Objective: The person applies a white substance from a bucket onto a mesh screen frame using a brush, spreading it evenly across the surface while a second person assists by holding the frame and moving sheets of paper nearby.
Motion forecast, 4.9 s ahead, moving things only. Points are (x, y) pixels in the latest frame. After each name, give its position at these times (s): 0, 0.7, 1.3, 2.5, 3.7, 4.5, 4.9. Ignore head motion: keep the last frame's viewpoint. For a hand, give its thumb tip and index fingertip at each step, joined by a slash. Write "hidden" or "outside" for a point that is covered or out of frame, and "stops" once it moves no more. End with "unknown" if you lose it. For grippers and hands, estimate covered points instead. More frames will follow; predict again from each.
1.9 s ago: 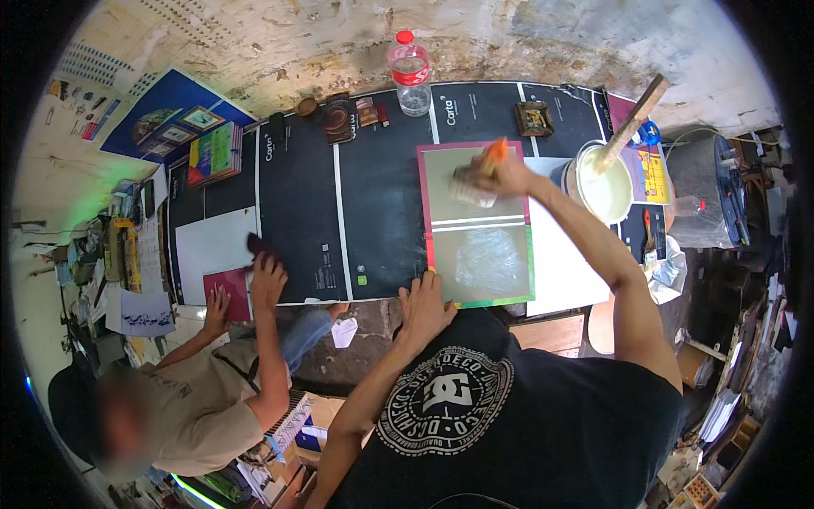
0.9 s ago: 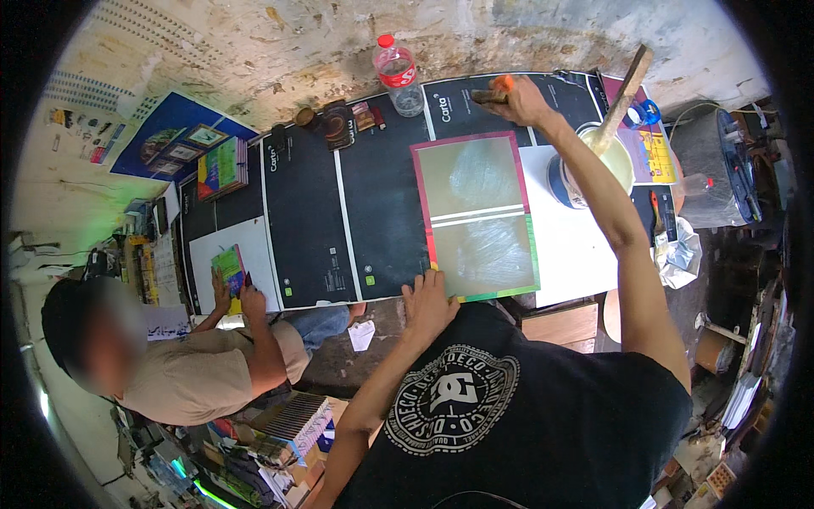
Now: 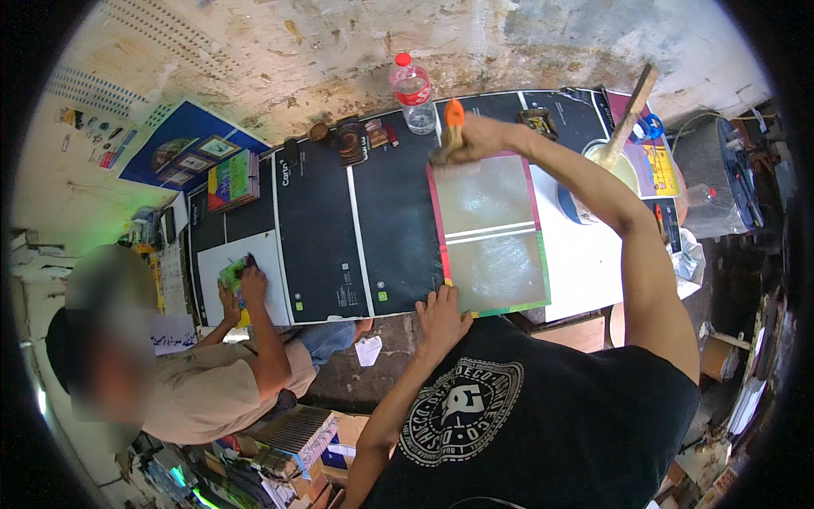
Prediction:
wide brush with orange-tipped handle: (450, 137) (518, 166) (520, 211) (586, 295) (522, 172) (440, 149) (502, 126)
right hand: (453, 162)/(449, 153) (514, 172)/(515, 164) (508, 210)/(515, 207) (579, 284)/(581, 289) (516, 175)/(516, 169) (434, 159)/(439, 145) (491, 141)/(495, 134)

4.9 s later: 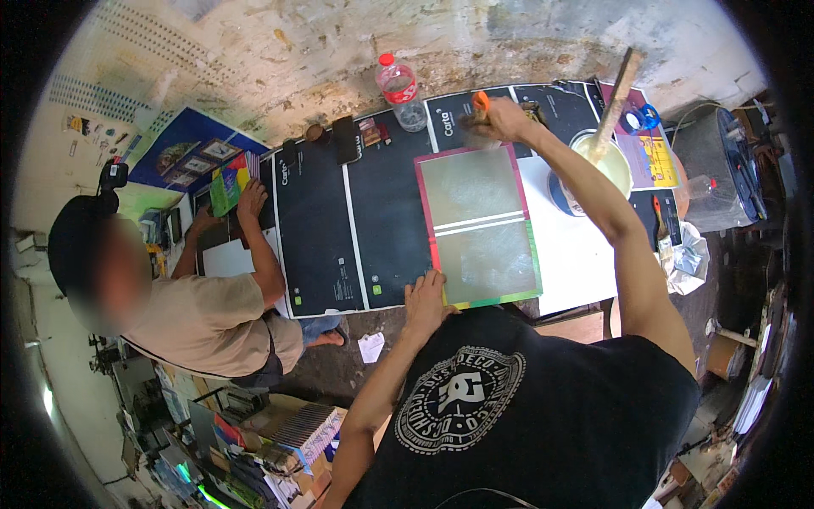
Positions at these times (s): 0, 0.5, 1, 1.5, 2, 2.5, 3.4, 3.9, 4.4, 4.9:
wide brush with orange-tipped handle: (480, 121) (548, 186) (396, 239) (433, 201) (405, 262) (421, 287) (435, 302) (450, 287) (451, 343) (463, 342)
left hand: (454, 310)/(443, 279) (436, 241)/(424, 236) (503, 156)/(485, 161) (511, 157)/(497, 154) (505, 157)/(488, 157) (504, 161)/(486, 151) (500, 165)/(481, 157) (503, 161)/(484, 150) (485, 168)/(480, 148) (304, 289)/(298, 279)
right hand: (469, 136)/(474, 129) (527, 193)/(532, 187) (414, 230)/(405, 219) (430, 216)/(426, 191) (418, 267)/(409, 247) (431, 284)/(418, 266) (446, 300)/(431, 279) (452, 295)/(440, 279) (459, 341)/(452, 326) (475, 334)/(459, 319)

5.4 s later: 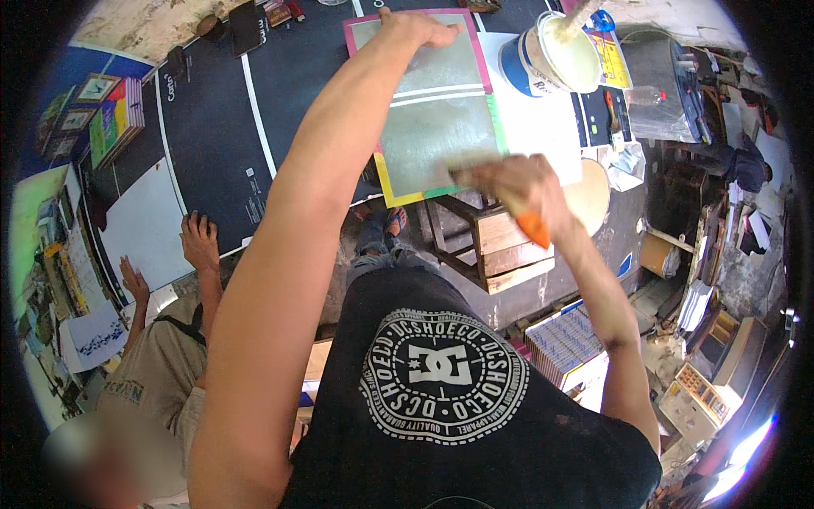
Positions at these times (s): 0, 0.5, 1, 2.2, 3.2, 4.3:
wide brush with orange-tipped handle: (496, 191) (512, 141) (538, 178) (605, 155) outside (429, 60)
left hand: (210, 220)/(202, 215) (457, 50)/(443, 32) (413, 192)/(397, 170) (401, 193)/(392, 178) (419, 196)/(396, 162) (409, 194)/(387, 160)
right hand: (492, 187)/(471, 173) (519, 152)/(498, 142) (519, 171)/(530, 170) (587, 138)/(588, 154) (387, 4)/outside (431, 57)/(442, 61)

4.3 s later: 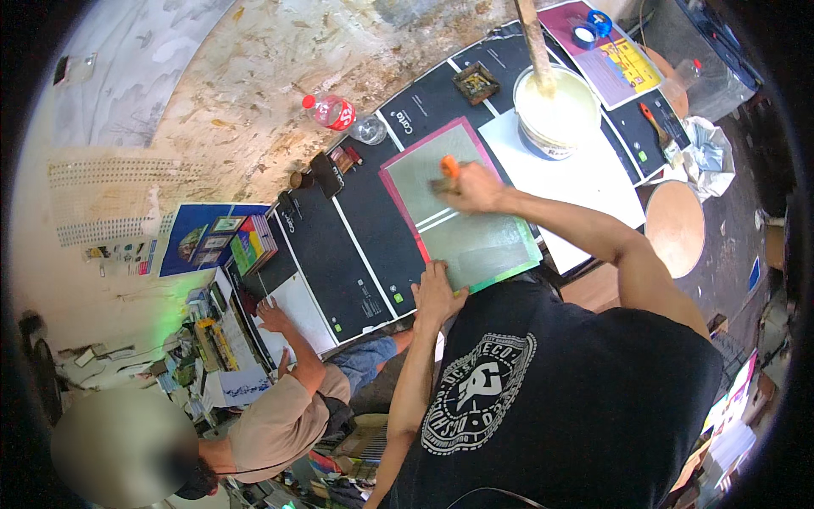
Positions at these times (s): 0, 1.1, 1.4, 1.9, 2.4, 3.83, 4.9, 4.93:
wide brush with orange-tipped handle: (446, 179) (647, 263) (634, 272) (651, 262) (681, 146) (548, 67) (518, 202) (510, 209)
gray cover board with pink and green border: (459, 214) (456, 211) (438, 218) (383, 255) (362, 265) (284, 349) stops
left hand: (465, 290)/(444, 266) (428, 216)/(402, 208) (411, 217)/(400, 215) (367, 258)/(370, 254) (320, 280)/(317, 278) (425, 279)/(405, 263) (469, 295)/(439, 251) (469, 295)/(439, 251)
right hand: (445, 179)/(460, 174) (642, 252)/(648, 255) (631, 261)/(637, 265) (646, 257)/(660, 247) (672, 138)/(664, 128) (526, 65)/(535, 41) (499, 211)/(512, 217) (494, 214)/(508, 220)

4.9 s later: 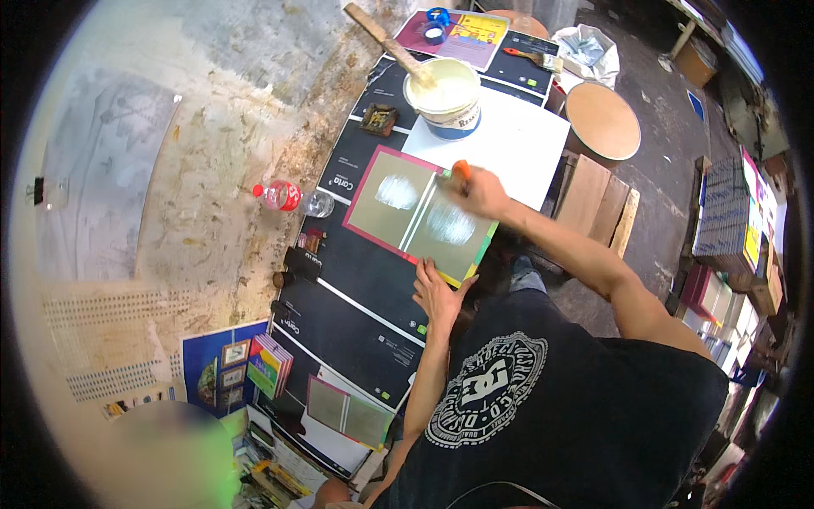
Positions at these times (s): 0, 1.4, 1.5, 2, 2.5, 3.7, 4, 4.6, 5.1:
wide brush with orange-tipped handle: (455, 181) (432, 165) (447, 145) (457, 169) (452, 206) (537, 173) (538, 166) (449, 144) (378, 151)
right hand: (446, 191)/(461, 192) (423, 170)/(430, 169) (432, 155)/(443, 154) (444, 174)/(459, 177) (443, 207)/(455, 212) (527, 177)/(545, 186) (528, 172)/(545, 180) (447, 155)/(454, 153) (371, 156)/(379, 149)

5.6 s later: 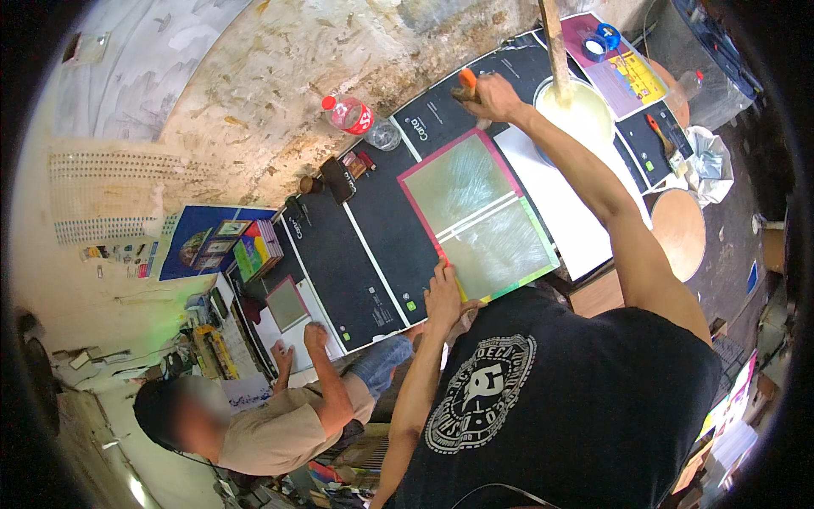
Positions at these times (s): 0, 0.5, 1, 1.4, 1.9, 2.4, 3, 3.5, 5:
wide brush with orange-tipped handle: (471, 95) (496, 128) (469, 178) (572, 170) (582, 213) (590, 222) (663, 288) (651, 337) (650, 317)
left hand: (480, 305)/(451, 269) (479, 304)/(450, 266) (477, 302)/(449, 262) (483, 300)/(452, 261) (482, 298)/(453, 258) (483, 300)/(455, 256) (492, 265)/(473, 229) (547, 263)/(563, 242) (543, 270)/(553, 257)
right hand: (462, 107)/(467, 98) (487, 138)/(490, 123) (462, 194)/(463, 182) (546, 175)/(551, 183) (566, 208)/(581, 219) (570, 225)/(578, 229) (660, 279)/(665, 280) (652, 328)/(658, 332) (650, 311)/(657, 312)

